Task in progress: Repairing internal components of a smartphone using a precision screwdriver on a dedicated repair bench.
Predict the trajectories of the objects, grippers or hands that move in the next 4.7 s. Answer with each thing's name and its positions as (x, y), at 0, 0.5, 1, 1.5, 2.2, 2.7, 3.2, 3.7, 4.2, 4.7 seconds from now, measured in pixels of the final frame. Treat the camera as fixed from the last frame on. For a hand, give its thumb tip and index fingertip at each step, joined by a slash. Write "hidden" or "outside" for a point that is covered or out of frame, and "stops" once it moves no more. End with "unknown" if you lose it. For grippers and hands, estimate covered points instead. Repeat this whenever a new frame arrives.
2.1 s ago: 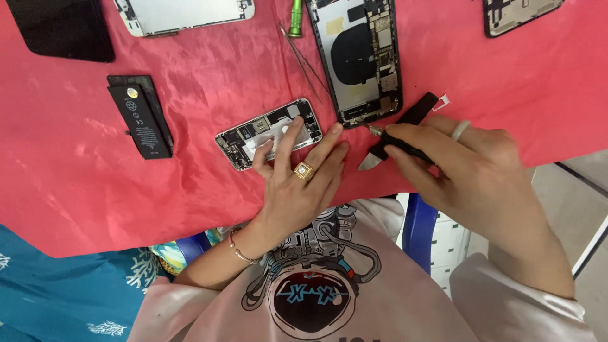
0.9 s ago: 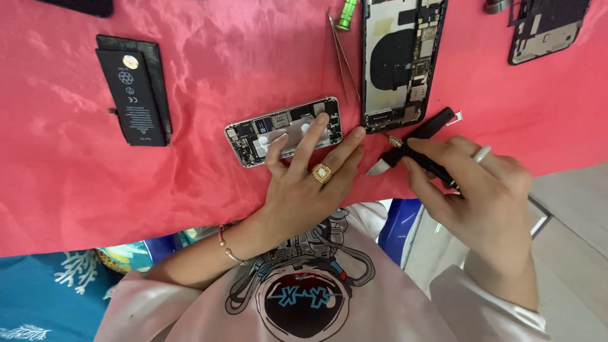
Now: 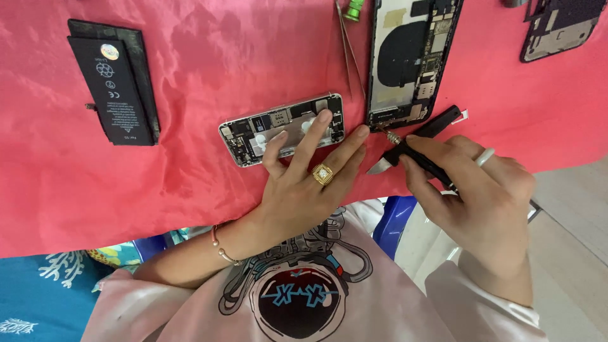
black precision screwdriver: (418, 158) (406, 158) (394, 145) (396, 153) (401, 158) (403, 160) (405, 157) (420, 172) (427, 213) (348, 169)
left hand: (349, 159)/(361, 149) (352, 160)/(358, 154) (350, 162)/(357, 152) (345, 162)/(353, 156) (349, 163)/(355, 157) (350, 163)/(354, 157) (348, 165)/(352, 158) (347, 163)/(353, 156) (326, 183)/(334, 175) (280, 169)/(275, 161)
right hand: (411, 148)/(414, 139) (400, 154)/(415, 141) (432, 166)/(392, 152) (393, 158)/(401, 141) (406, 164)/(393, 145) (404, 159)/(391, 141) (391, 160)/(405, 140) (409, 166)/(414, 165) (406, 215)/(422, 198) (340, 162)/(342, 161)

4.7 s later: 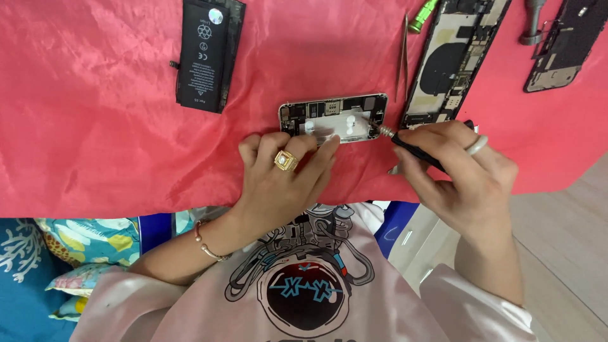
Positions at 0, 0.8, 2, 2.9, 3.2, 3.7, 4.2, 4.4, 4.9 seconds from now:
black precision screwdriver: (409, 147) (398, 138) (388, 134) (422, 181) (445, 203) (466, 236) (456, 235) stops
left hand: (333, 149)/(334, 139) (333, 146)/(334, 133) (332, 148)/(335, 133) (359, 166)/(365, 142) (378, 189)/(385, 173) (393, 218)/(405, 204) (393, 224)/(406, 215) (396, 226)/(406, 213) (402, 231)/(407, 221)
right hand: (400, 142)/(405, 140) (397, 135)/(402, 133) (388, 141)/(391, 128) (409, 181)/(417, 174) (428, 206)/(435, 191) (450, 241)/(464, 225) (440, 242)/(457, 228) (443, 242)/(454, 228) (445, 242)/(456, 226)

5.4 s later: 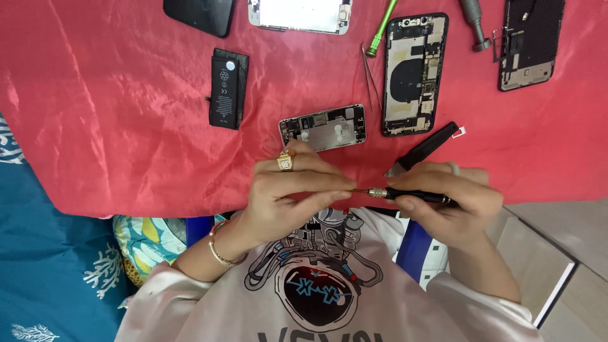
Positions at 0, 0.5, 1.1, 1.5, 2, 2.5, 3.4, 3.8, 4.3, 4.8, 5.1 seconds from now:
black precision screwdriver: (401, 194) (400, 199) (396, 203) (398, 207) (399, 206) (390, 203) (394, 190) (403, 157) (375, 135) (373, 133) (371, 132)
left hand: (347, 194)/(347, 184) (351, 203)/(355, 194) (349, 207)/(355, 198) (349, 205)/(353, 200) (347, 201)/(355, 198) (334, 202)/(332, 197) (334, 182)/(329, 174) (329, 133)/(324, 127) (321, 105)/(329, 107) stops
right hand: (395, 197)/(398, 181) (395, 195)/(387, 189) (402, 197)/(386, 195) (403, 202)/(390, 197) (396, 204)/(388, 192) (390, 208)/(395, 184) (386, 196)/(390, 179) (388, 156)/(400, 149) (365, 130)/(372, 125) (362, 127)/(370, 120) (361, 125)/(366, 120)

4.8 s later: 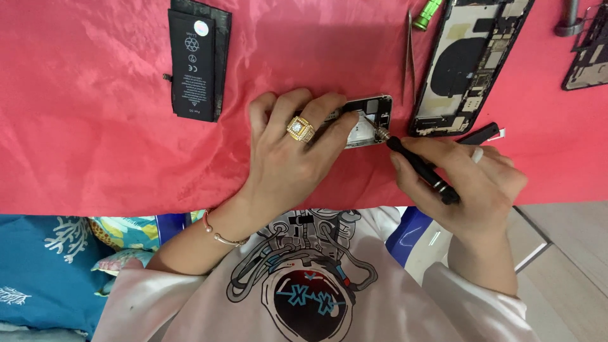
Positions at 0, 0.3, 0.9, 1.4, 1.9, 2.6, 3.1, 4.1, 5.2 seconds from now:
black precision screwdriver: (411, 159) (409, 157) (406, 157) (390, 156) (395, 150) (366, 145) (373, 150) (382, 146) (380, 144)
left hand: (340, 112)/(353, 113) (338, 111)/(354, 115) (336, 114)/(352, 116) (334, 115)/(346, 117) (322, 115)/(331, 122) (327, 125)/(339, 128) (311, 123)/(322, 131) (316, 121)/(322, 128) (310, 121)/(316, 133)
right hand: (396, 146)/(410, 141) (396, 144)/(406, 140) (390, 145)/(405, 140) (377, 152)/(392, 137) (375, 146)/(396, 134) (383, 156)/(385, 148) (381, 152)/(386, 134) (369, 154)/(397, 137) (364, 146)/(410, 152)

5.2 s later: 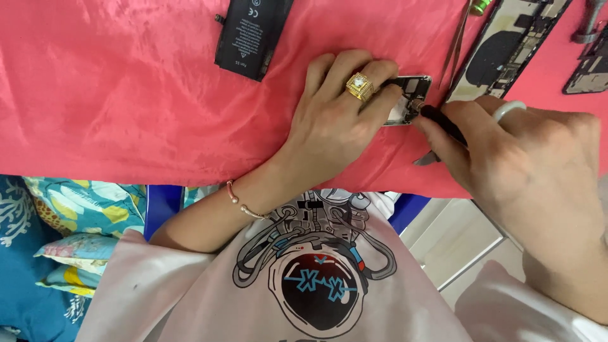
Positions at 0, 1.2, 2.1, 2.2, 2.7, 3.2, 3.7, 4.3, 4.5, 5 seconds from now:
black precision screwdriver: (437, 118) (435, 118) (440, 120) (438, 120) (439, 123) (486, 139) (457, 127) (464, 128) (464, 132) (470, 148)
small opened silver phone chassis: (380, 102) (380, 98) (388, 101) (388, 100) (388, 103) (419, 103) (426, 104) (435, 109) (435, 111) (437, 103)
left hand: (387, 83)/(389, 97) (349, 88)/(398, 70) (369, 112)/(381, 88) (380, 118)/(382, 88) (376, 113)/(382, 96) (417, 90)/(425, 97) (429, 93)/(427, 96) (442, 100)/(435, 100) (443, 101)/(436, 100) (437, 87)/(458, 68)
right hand: (419, 119)/(468, 127) (419, 117)/(472, 141) (430, 117)/(462, 123) (439, 116)/(456, 117) (430, 122)/(464, 140) (468, 132)/(481, 124) (443, 122)/(458, 112) (452, 125)/(468, 116) (452, 127)/(467, 118) (454, 143)/(475, 135)

